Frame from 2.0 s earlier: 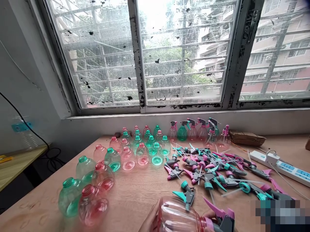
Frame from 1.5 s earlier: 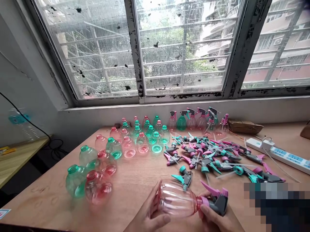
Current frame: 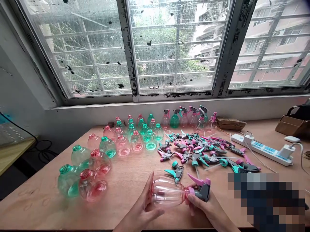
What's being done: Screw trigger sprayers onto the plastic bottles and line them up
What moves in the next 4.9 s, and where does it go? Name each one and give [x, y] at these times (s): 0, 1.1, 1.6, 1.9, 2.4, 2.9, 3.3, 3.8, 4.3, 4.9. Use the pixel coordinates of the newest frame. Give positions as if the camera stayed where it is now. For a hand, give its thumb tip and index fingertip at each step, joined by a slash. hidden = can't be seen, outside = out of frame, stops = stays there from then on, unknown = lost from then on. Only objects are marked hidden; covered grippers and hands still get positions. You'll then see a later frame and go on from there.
left hand: [162, 212]/[152, 173] [160, 213]/[151, 174] [160, 212]/[153, 174] [161, 210]/[152, 173] [161, 210]/[151, 173] [160, 210]/[150, 173] [160, 210]/[151, 173] [159, 209]/[151, 174] [159, 210]/[151, 173] [156, 207]/[151, 174]

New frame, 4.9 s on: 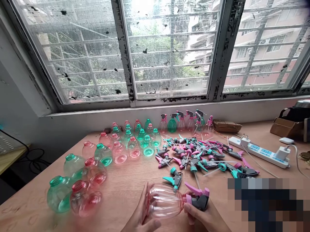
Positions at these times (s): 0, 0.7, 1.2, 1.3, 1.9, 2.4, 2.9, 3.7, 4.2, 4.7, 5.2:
right hand: [185, 203]/[183, 200] [188, 201]/[184, 194] [187, 201]/[185, 198] [186, 204]/[183, 197] [186, 201]/[185, 197] [187, 201]/[186, 197] [187, 204]/[185, 204] [185, 205]/[182, 202] [185, 208]/[183, 200] stops

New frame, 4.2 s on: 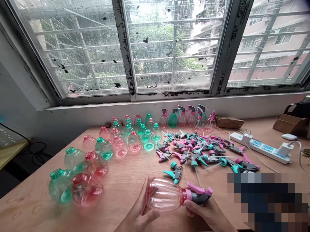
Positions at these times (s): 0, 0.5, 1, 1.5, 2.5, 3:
pink plastic bottle: [164, 195] [165, 193] [166, 193] [163, 197] [167, 201] [164, 196]
pink and grey trigger sprayer: [201, 197] [202, 196] [200, 191] [195, 190] [194, 185] [191, 180]
left hand: [156, 210]/[150, 176] [155, 214]/[149, 175] [157, 212]/[151, 176] [158, 218]/[151, 176] [164, 218]/[159, 185] [155, 204]/[164, 192]
right hand: [185, 201]/[183, 193] [186, 201]/[184, 194] [186, 197]/[185, 193] [184, 199]/[185, 197] [186, 191]/[191, 205] [185, 187]/[192, 204]

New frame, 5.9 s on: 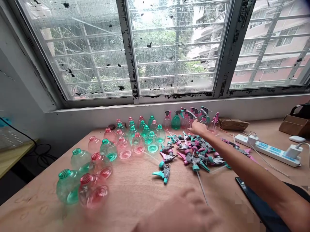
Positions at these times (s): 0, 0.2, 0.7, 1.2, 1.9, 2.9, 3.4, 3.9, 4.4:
green plastic bottle: [152, 144] [152, 144] [155, 144] [161, 188] [163, 187] [169, 185] [173, 185] [172, 182] [170, 195]
teal and grey trigger sprayer: hidden hidden hidden hidden [224, 140] [250, 175] [204, 182] [207, 193] [209, 199]
left hand: outside/[215, 210] [169, 157]/[168, 144] [164, 143]/[162, 135] [164, 190]/[162, 168] [169, 196]/[165, 175] [172, 199]/[165, 173] [170, 196]/[160, 169] [171, 196]/[158, 167] [168, 212]/[160, 177]
right hand: [189, 128]/[191, 125] [187, 136]/[189, 132] [171, 153]/[165, 147] [167, 150]/[165, 146] [229, 145]/[220, 139] [253, 180]/[245, 177] [194, 187]/[194, 179] [190, 192]/[189, 190] [192, 201]/[189, 192]

